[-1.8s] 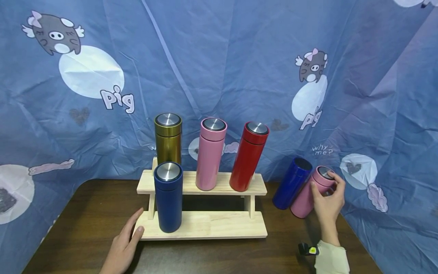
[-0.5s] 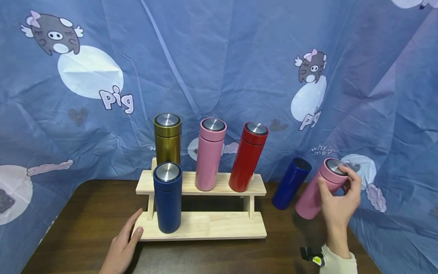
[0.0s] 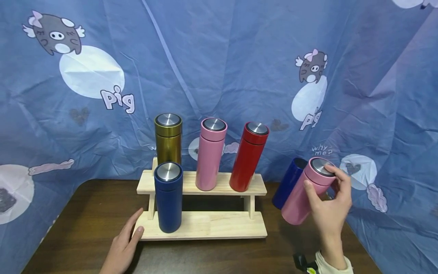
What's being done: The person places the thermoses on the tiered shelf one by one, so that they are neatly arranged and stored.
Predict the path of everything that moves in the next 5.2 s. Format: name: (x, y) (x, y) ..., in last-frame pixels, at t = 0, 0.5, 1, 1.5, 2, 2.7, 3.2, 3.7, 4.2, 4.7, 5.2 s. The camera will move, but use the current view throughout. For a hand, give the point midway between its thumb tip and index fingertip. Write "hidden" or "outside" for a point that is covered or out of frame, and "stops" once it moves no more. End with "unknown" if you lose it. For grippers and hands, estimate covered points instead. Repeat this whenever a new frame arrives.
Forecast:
pink thermos: (308, 192) (287, 195) (267, 201) (246, 204) (230, 203) (213, 202) (208, 203) stops
right hand: (309, 172) (289, 177) (267, 184) (248, 187) (231, 186) (212, 187) (207, 188) (206, 186) (206, 186) (205, 186) (216, 181)

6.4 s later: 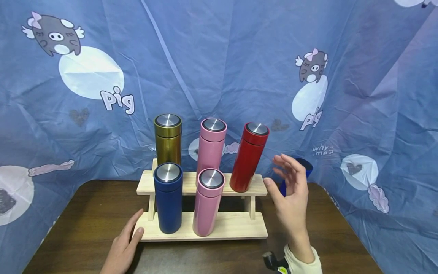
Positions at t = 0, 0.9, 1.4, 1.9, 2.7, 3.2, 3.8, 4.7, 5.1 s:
right hand: (268, 165) (292, 161) (299, 160) (303, 160) (298, 164) (295, 166) stops

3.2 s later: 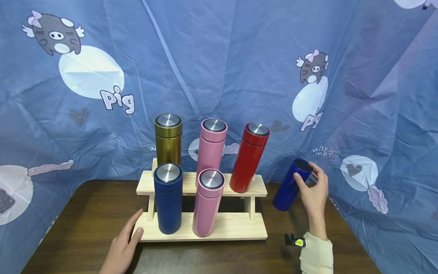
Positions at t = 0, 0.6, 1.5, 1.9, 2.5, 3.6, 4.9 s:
glossy blue thermos with black top: (292, 184) (293, 185) (293, 185) (295, 187) (301, 183) (284, 190) (253, 199)
right hand: (295, 167) (294, 168) (294, 169) (295, 169) (305, 167) (289, 173) (258, 181)

